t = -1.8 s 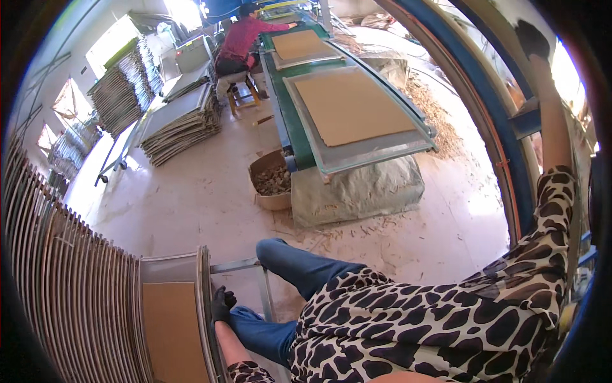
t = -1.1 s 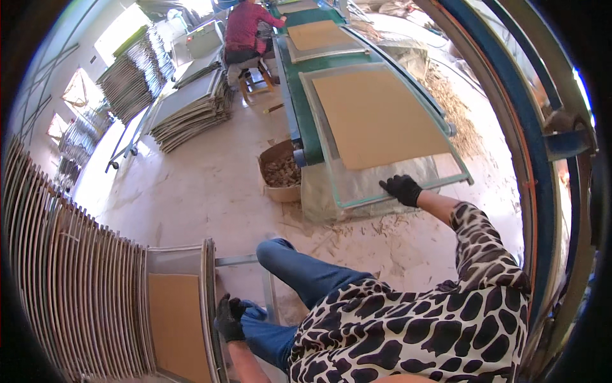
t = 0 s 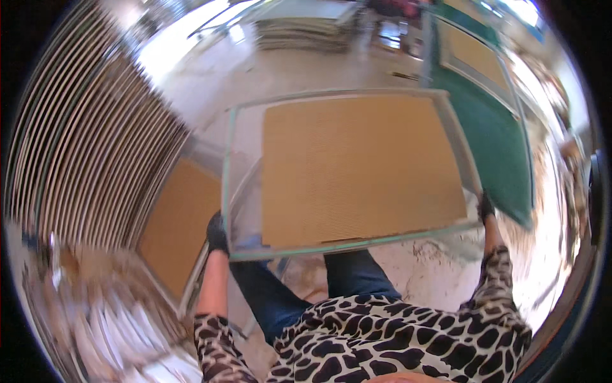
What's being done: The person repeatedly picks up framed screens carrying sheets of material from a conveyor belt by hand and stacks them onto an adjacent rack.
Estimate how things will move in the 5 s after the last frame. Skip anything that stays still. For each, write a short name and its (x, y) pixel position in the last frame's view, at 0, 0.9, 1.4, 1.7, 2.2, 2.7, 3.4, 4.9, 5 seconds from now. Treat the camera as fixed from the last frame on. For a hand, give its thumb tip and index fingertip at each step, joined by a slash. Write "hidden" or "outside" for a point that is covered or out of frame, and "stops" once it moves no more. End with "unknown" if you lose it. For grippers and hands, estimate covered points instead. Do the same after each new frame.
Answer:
green-edged mesh screen with brown sheet: (349, 170) (183, 213) (180, 226) (193, 221) (200, 192) stops
gray-framed mesh screen with brown sheet: (475, 62) (475, 62) (475, 62) (475, 62) (475, 62) (488, 106) (494, 132) (320, 154) (291, 156)
left hand: (225, 214)/(230, 214) (157, 303)/(160, 299) (166, 307)/(168, 306) (179, 313)/(176, 313) (182, 269)/(180, 266) (238, 235)/(241, 232) (258, 219)/(260, 213) (209, 223)/(210, 219) (197, 240)/(198, 235)
right hand: (485, 187)/(481, 200) (274, 111)/(282, 124) (249, 140)/(256, 148) (275, 157)/(282, 152) (287, 160)/(289, 158) (453, 158)/(453, 154) (480, 195)/(479, 184) (484, 144)/(479, 144) (461, 112)/(461, 112)

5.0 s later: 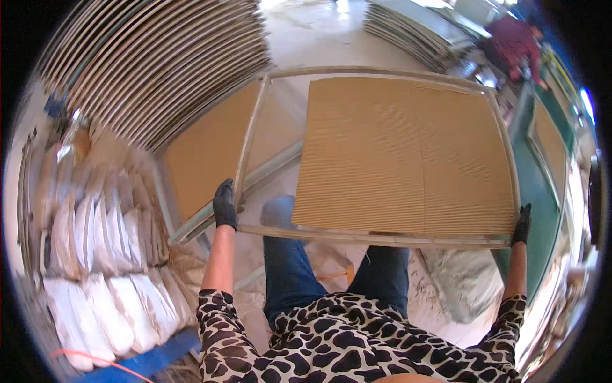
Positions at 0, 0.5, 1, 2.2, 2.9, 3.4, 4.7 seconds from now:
gray-framed mesh screen with brown sheet: (382, 156) (234, 132) (217, 143) (246, 128) stops
gray-framed mesh screen with brown sheet: (549, 146) (549, 146) (549, 146) (549, 146) (549, 146) (549, 146) (494, 203)
left hand: (228, 186)/(231, 181) (160, 214)/(166, 212) (158, 221)/(159, 220) (288, 192)/(290, 184) (304, 192)/(305, 187) (294, 192)/(297, 185) (426, 258)/(432, 263)
right hand: (528, 207)/(526, 205) (380, 84)/(379, 90) (337, 93)/(337, 98) (379, 208)/(381, 207) (393, 211)/(395, 213) (409, 219)/(409, 217) (416, 177)/(423, 152)

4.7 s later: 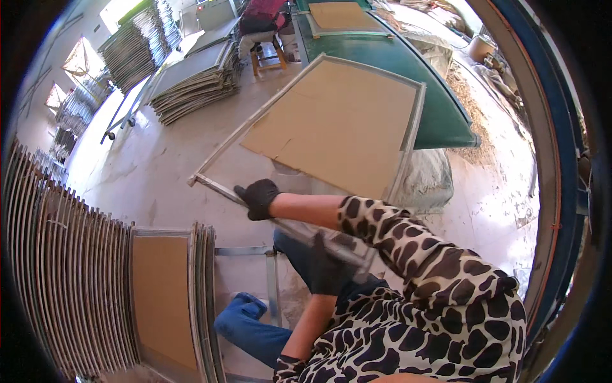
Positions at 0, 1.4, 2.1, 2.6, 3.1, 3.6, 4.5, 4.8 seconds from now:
gray-framed mesh screen with brown sheet: (323, 142) (167, 277) (146, 317) (161, 269) stops
green-edged mesh screen with brown sheet: (340, 18) (340, 18) (340, 18) (340, 18) (340, 18) (340, 18) (381, 83) (387, 90)
left hand: (320, 243)/(333, 237) (183, 380)/(182, 376) outside (185, 377)/(179, 379) (223, 305)/(211, 303) (225, 286)/(223, 289) (220, 293)/(221, 294) (223, 295)/(224, 297)
right hand: (254, 211)/(241, 192) (240, 143)/(239, 136) (194, 202)/(196, 197) (217, 203)/(217, 197) (272, 235)/(273, 231) (289, 230)/(293, 227) (370, 145)/(365, 136) (401, 143)/(393, 134)

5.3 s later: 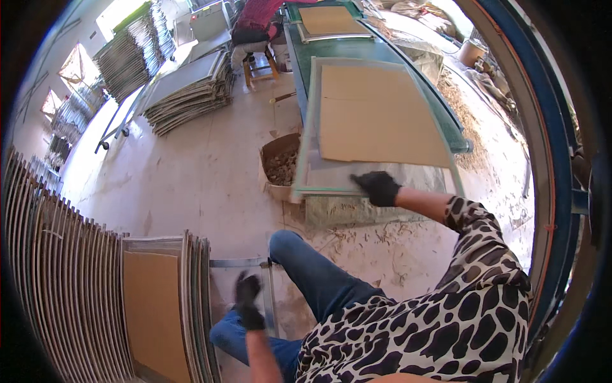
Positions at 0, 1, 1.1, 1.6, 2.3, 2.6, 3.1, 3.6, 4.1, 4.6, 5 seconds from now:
green-edged mesh screen with brown sheet: (375, 123) (248, 219) (238, 223) (151, 295) (131, 340) (132, 330) (152, 266) stops
left hand: (252, 284)/(255, 274) (179, 307)/(180, 301) (177, 313)/(177, 306) outside outside outside (193, 338)/(193, 332) (218, 291)/(215, 288) (215, 288)/(214, 286) (212, 290)/(210, 289) (209, 298)/(207, 295)
right hand: (370, 194)/(354, 176) (394, 150)/(395, 146) (396, 140)/(397, 135) (243, 139)/(243, 137) (169, 219)/(173, 217) (187, 212)/(189, 210) (226, 240)/(226, 238) (267, 237)/(270, 236) (267, 234)/(270, 234) (264, 235)/(266, 234) (334, 165)/(332, 160)

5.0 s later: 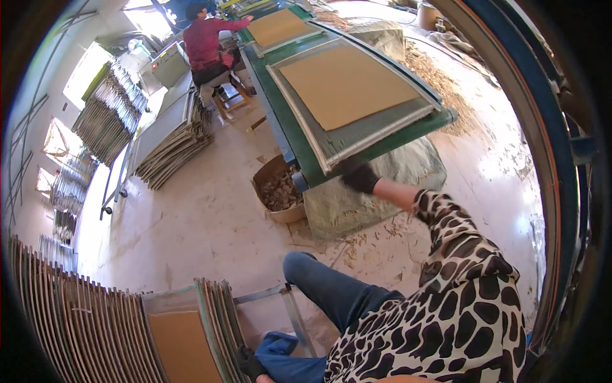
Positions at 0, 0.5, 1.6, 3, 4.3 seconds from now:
gray-framed mesh screen with brown sheet: (349, 94) (360, 103) (266, 235) (182, 359) (185, 342)
left hand: (246, 348)/(243, 345) (243, 342)/(242, 337) (209, 329)/(219, 323) outside outside
right hand: (345, 174)/(341, 170) (400, 152)/(391, 146) (378, 138)/(381, 138) (191, 241)/(193, 237) (284, 258)/(287, 255)

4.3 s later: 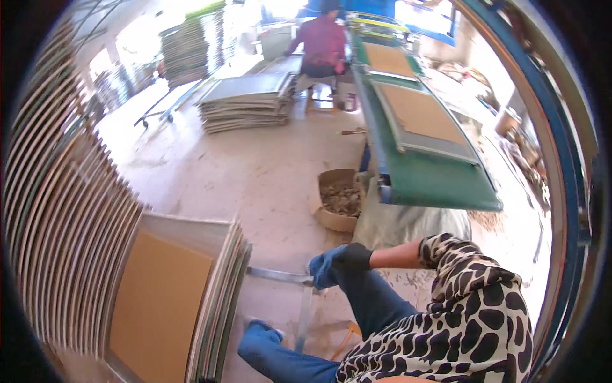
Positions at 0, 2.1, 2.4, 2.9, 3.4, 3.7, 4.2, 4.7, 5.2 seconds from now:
green-edged mesh screen with brown sheet: (423, 117) (443, 167) (420, 178) (360, 212) (275, 247) (187, 290) (141, 318) (138, 319) (161, 297)
left hand: (193, 381)/(194, 374) (386, 280)/(390, 273) (375, 267)/(380, 262) (228, 296)/(228, 293) (192, 356)/(188, 347) outside outside outside outside
right hand: (333, 264)/(335, 264) (396, 233)/(383, 212) (314, 222)/(303, 206) (440, 193)/(441, 192) (412, 156)/(410, 159) (308, 149)/(308, 159) (210, 193)/(216, 198) (231, 207)/(234, 207) (232, 202)/(235, 202)

